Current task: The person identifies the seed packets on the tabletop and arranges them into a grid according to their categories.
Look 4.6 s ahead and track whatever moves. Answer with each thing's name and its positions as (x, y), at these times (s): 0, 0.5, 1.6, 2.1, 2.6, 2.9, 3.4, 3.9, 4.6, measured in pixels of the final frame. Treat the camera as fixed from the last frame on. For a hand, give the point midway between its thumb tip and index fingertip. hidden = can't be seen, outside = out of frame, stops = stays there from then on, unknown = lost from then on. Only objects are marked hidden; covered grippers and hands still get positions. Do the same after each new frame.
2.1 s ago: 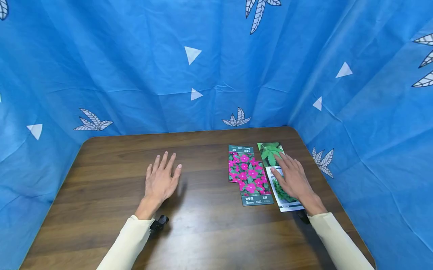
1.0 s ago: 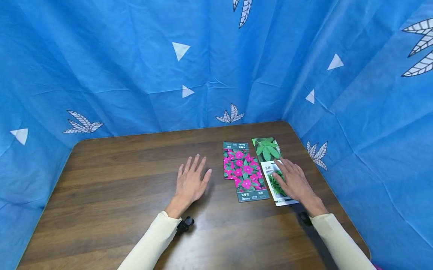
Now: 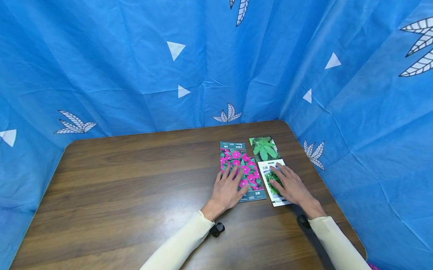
pink flower seed packet: (247, 179) (247, 178) (247, 178) (246, 180) (246, 181) (245, 184) (244, 189) (241, 194) (238, 202)
left hand: (246, 178) (253, 182) (255, 190) unknown

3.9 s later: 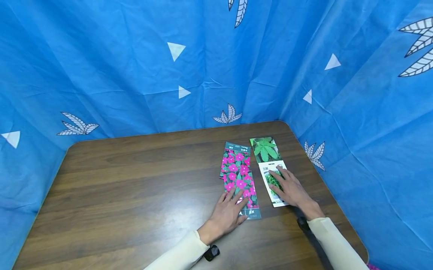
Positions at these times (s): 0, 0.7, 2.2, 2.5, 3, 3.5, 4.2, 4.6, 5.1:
pink flower seed packet: (241, 195) (238, 203) (206, 209) (201, 210) (188, 214) (177, 216) (167, 219) (164, 221) (161, 222)
left hand: (248, 209) (244, 219) (212, 226) (207, 227) (193, 231) (182, 233) (172, 237) (168, 239) (164, 241)

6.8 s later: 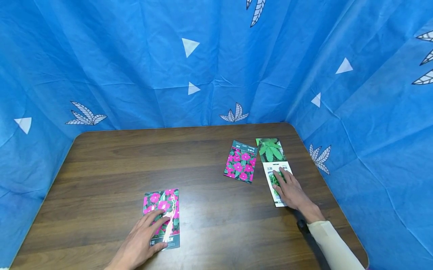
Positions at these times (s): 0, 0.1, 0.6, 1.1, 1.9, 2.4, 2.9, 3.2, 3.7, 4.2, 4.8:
white mint seed packet: (281, 184) (281, 184) (280, 187) (279, 191) (276, 195) (275, 199) (272, 204) (269, 207) (261, 208) (251, 211) (238, 207)
right hand: (275, 179) (275, 180) (272, 185) (271, 189) (268, 196) (266, 202) (264, 209) (261, 211) (252, 214) (241, 217) (227, 213)

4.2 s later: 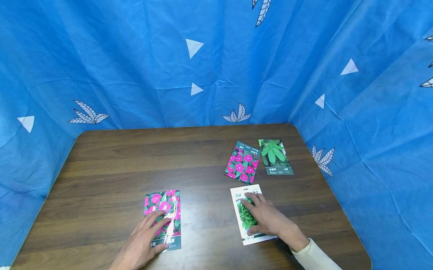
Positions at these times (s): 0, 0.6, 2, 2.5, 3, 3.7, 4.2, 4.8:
white mint seed packet: (252, 213) (239, 209) (216, 188) (210, 180) (204, 174) (198, 167) (195, 165) (188, 162)
right hand: (242, 219) (229, 215) (205, 192) (200, 184) (194, 178) (189, 171) (186, 169) (179, 166)

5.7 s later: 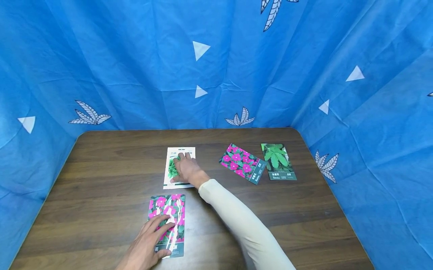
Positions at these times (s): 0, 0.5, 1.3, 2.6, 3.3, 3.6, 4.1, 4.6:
right hand: (170, 171) (165, 172) (160, 172) (160, 166) (190, 165) (210, 165) (233, 165) (240, 169)

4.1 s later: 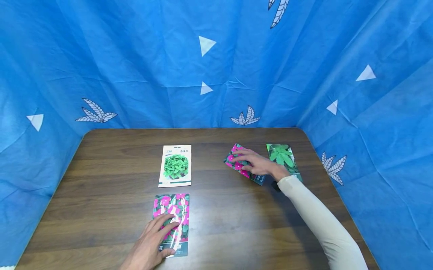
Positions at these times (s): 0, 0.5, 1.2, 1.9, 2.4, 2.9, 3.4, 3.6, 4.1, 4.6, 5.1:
pink flower seed packet: (247, 164) (247, 164) (248, 166) (249, 172) (246, 179) (245, 187) (245, 191) (244, 195) (242, 201) (239, 206) (236, 210)
right hand: (237, 165) (244, 170) (243, 174) (241, 182) (239, 188) (237, 194) (236, 199) (234, 203) (230, 209) (226, 212) (222, 216)

